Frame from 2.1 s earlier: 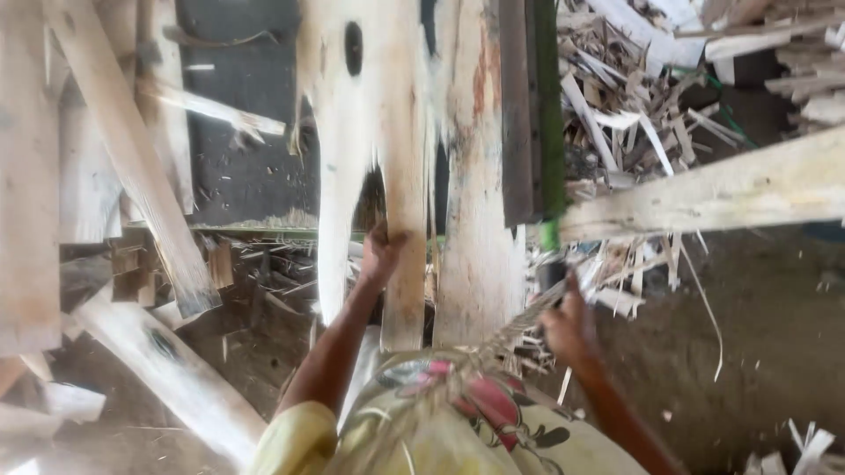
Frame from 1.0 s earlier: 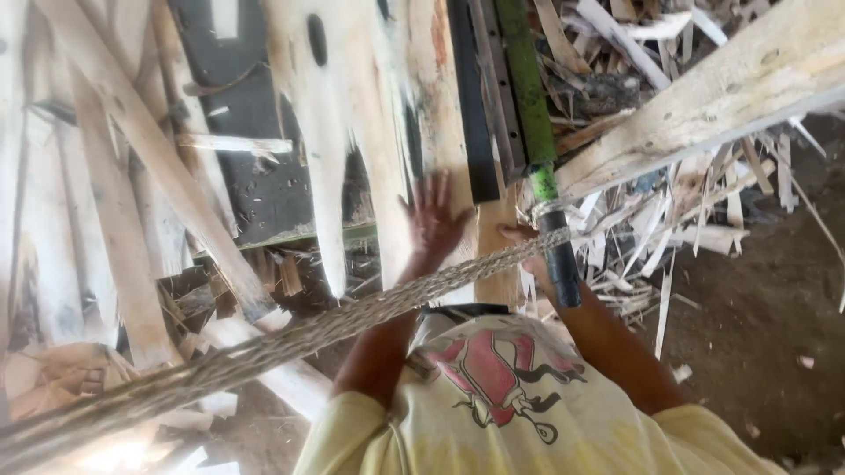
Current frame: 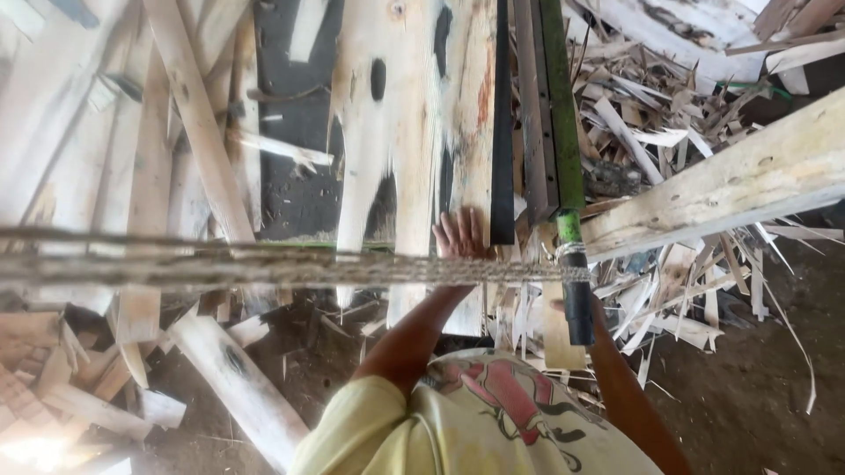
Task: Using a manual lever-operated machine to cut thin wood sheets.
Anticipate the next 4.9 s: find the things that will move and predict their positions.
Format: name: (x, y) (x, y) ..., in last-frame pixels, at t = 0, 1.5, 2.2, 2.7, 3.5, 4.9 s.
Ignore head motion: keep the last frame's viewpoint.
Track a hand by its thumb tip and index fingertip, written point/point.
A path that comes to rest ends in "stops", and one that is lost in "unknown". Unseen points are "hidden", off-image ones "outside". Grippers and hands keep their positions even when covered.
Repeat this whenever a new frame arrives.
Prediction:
green cutter lever with black handle: (565, 139) (565, 139) (565, 139) (565, 139) (565, 139) (563, 117)
wide veneer sheet with knot holes: (416, 132) (416, 125) (419, 124) (410, 125) (429, 140) (439, 121)
split veneer strip with reddish stain: (544, 244) (296, 144) (311, 102) stops
left hand: (496, 249)/(472, 213) (348, 210)/(333, 187) (465, 201)/(466, 181) (455, 113)/(438, 91) (465, 138)/(449, 127) (391, 208)/(384, 179)
right hand: (552, 284)/(554, 276) (559, 268)/(560, 274) (457, 266)/(467, 239) (464, 301)/(468, 273) (489, 320)/(501, 303) (561, 281)/(567, 250)

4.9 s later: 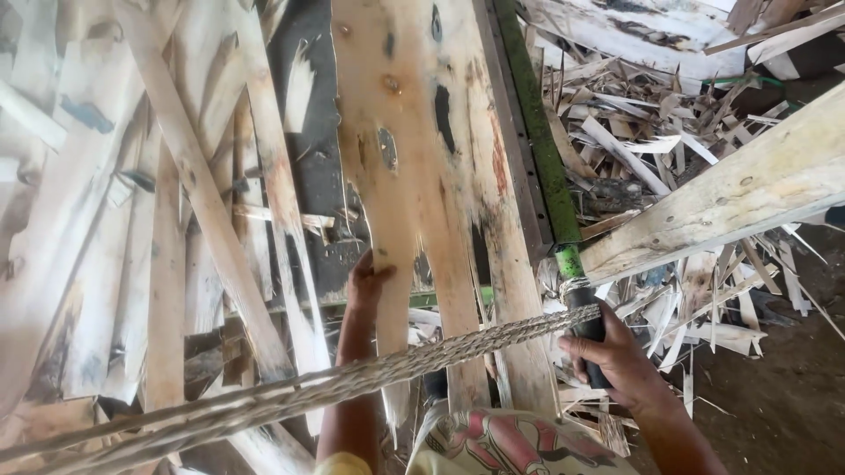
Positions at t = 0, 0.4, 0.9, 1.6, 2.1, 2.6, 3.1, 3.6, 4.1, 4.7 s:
green cutter lever with black handle: (548, 172) (558, 181) (553, 165) (557, 179) (568, 194) (535, 201) (550, 184) stops
wide veneer sheet with knot holes: (429, 178) (442, 172) (426, 165) (432, 167) (453, 152) (421, 179) (424, 198) (407, 200) stops
narrow veneer strip with reddish stain: hidden hidden hidden (523, 293) (523, 293) (523, 293) (527, 262) (521, 255) (553, 252) (599, 199)
left hand: (391, 270)/(381, 242) (401, 251)/(395, 226) (394, 252)/(388, 231) (399, 243)/(393, 227) (403, 228)/(399, 212) (398, 243)/(395, 227) (435, 268)/(425, 261) (494, 309)/(489, 310) (496, 318)/(483, 326) (501, 274)/(500, 266)
right hand: (568, 339)/(573, 299) (562, 350)/(578, 305) (546, 350)/(561, 302) (543, 352)/(559, 307) (539, 368)/(557, 338) (556, 347)/(572, 319) (538, 327)/(541, 326) (522, 308)/(523, 308) (597, 297)/(585, 299) (631, 327)/(638, 312)

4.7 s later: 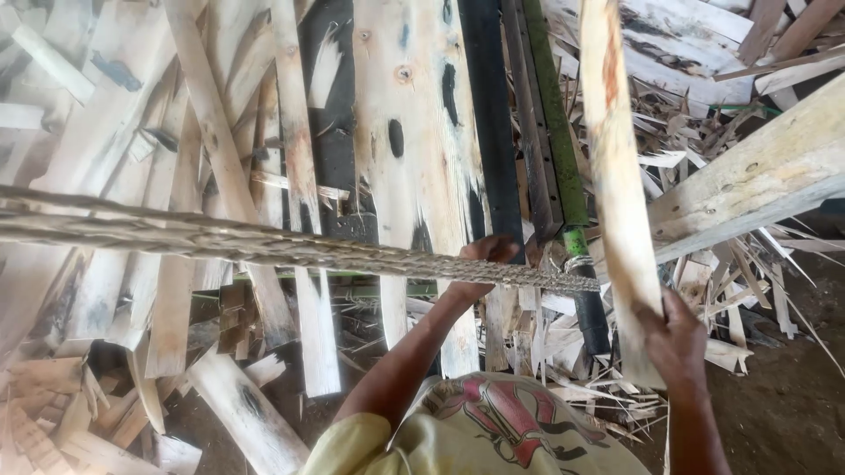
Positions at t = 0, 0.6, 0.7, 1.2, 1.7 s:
narrow veneer strip with reddish stain: (618, 178) (424, 99) (339, 121) (249, 151) (249, 151)
left hand: (515, 247)/(514, 241) (430, 143)/(418, 136) (347, 174)/(322, 167) (406, 277)/(389, 269) (383, 274)/(388, 269)
right hand: (638, 304)/(646, 291) (578, 134)/(570, 124) (631, 165)/(627, 162) (494, 302)/(503, 292) (474, 297)/(497, 281)

